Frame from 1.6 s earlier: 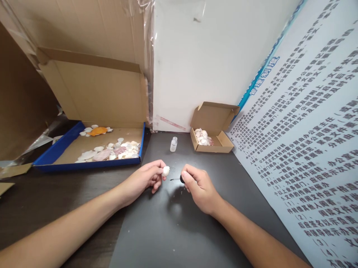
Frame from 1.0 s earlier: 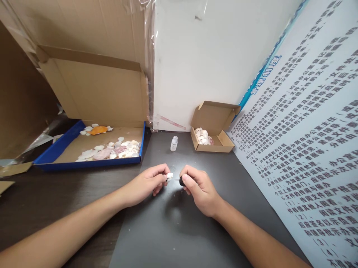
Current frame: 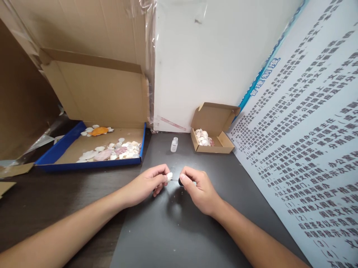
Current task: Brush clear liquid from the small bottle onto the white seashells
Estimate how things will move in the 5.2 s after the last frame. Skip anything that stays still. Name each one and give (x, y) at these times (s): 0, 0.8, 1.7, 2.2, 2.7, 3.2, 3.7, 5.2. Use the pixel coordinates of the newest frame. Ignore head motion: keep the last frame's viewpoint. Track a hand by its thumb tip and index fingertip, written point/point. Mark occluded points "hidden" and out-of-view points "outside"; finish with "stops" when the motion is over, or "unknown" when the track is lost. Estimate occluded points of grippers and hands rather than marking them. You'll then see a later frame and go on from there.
black bottle cap with brush: (180, 181) (184, 175) (185, 173) (189, 174) (187, 171) (185, 173) (187, 174) (184, 175)
right hand: (179, 176)/(185, 187) (186, 168)/(189, 181) (186, 167)/(190, 179) (189, 165)/(188, 180) (188, 164)/(192, 179) (186, 166)/(189, 179) (186, 167)/(189, 180) (183, 169)/(187, 180)

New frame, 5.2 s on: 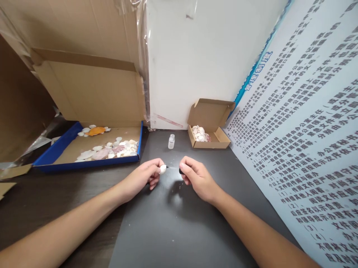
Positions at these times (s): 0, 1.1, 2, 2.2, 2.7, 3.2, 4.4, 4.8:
black bottle cap with brush: (180, 170) (177, 170) (174, 171) (178, 169) (176, 171) (173, 174) (176, 175) (178, 171)
right hand: (179, 164)/(183, 174) (177, 165)/(181, 176) (174, 167)/(181, 177) (175, 166)/(182, 176) (175, 168)/(182, 177) (171, 172)/(178, 178) (170, 178)/(176, 183) (173, 172)/(181, 180)

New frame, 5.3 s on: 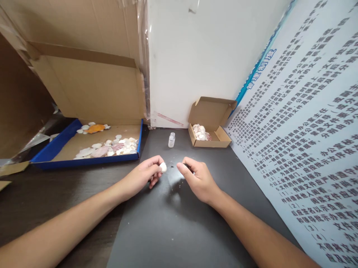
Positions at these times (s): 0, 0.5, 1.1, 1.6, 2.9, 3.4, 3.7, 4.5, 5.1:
black bottle cap with brush: (184, 167) (179, 169) (179, 169) (177, 169) (181, 167) (179, 168) (177, 168) (177, 171) (177, 171)
right hand: (176, 165)/(188, 177) (173, 170)/(183, 180) (174, 169)/(183, 179) (176, 167)/(183, 179) (174, 166)/(184, 177) (172, 169)/(182, 178) (172, 170)/(180, 179) (173, 169)/(183, 179) (171, 173)/(180, 182)

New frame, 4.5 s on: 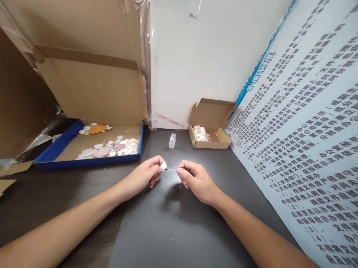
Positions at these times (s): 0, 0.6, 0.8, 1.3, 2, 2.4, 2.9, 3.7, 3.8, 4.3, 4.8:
small white seashell: (163, 165) (163, 165) (163, 165) (163, 166) (165, 166) (169, 180) (167, 170) (167, 167) stops
black bottle cap with brush: (177, 171) (177, 172) (180, 168) (179, 169) (178, 173) (178, 179) (184, 164) (181, 170) (182, 170) (181, 170) (185, 164)
left hand: (166, 168)/(162, 170) (166, 163)/(162, 169) (167, 163)/(162, 168) (167, 168)/(162, 169) (168, 169)/(165, 171) (172, 181)/(166, 187) (171, 172)/(167, 177) (172, 169)/(167, 174) stops
right hand: (174, 170)/(183, 180) (172, 174)/(181, 182) (174, 170)/(181, 178) (175, 169)/(181, 179) (173, 173)/(181, 183) (170, 179)/(179, 191) (178, 166)/(185, 174) (177, 168)/(186, 177) (177, 168)/(185, 178) (175, 170)/(184, 180) (177, 166)/(186, 175)

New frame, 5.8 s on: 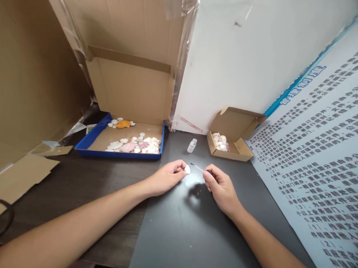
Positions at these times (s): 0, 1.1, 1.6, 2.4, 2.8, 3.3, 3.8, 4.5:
small white seashell: (187, 170) (189, 168) (189, 159) stops
black bottle cap with brush: (205, 172) (204, 176) (202, 166) (207, 165) (206, 166) (204, 169) (204, 168) (201, 172)
left hand: (190, 172)/(187, 175) (194, 171)/(189, 174) (192, 163)/(188, 165) (189, 162)/(186, 163) stops
right hand: (201, 172)/(206, 182) (199, 174)/(203, 187) (198, 163)/(202, 178) (201, 163)/(207, 175) (203, 163)/(204, 175) (199, 166)/(203, 178) (200, 166)/(202, 177) (195, 170)/(199, 180)

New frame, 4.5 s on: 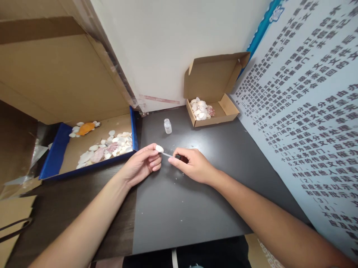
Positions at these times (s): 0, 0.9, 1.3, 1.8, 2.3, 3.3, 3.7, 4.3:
black bottle cap with brush: (176, 158) (184, 149) (182, 152) (179, 154) stops
right hand: (168, 160)/(177, 166) (177, 146)/(187, 157) (173, 152)/(184, 160) (172, 155)/(180, 163) (174, 153)/(183, 161) stops

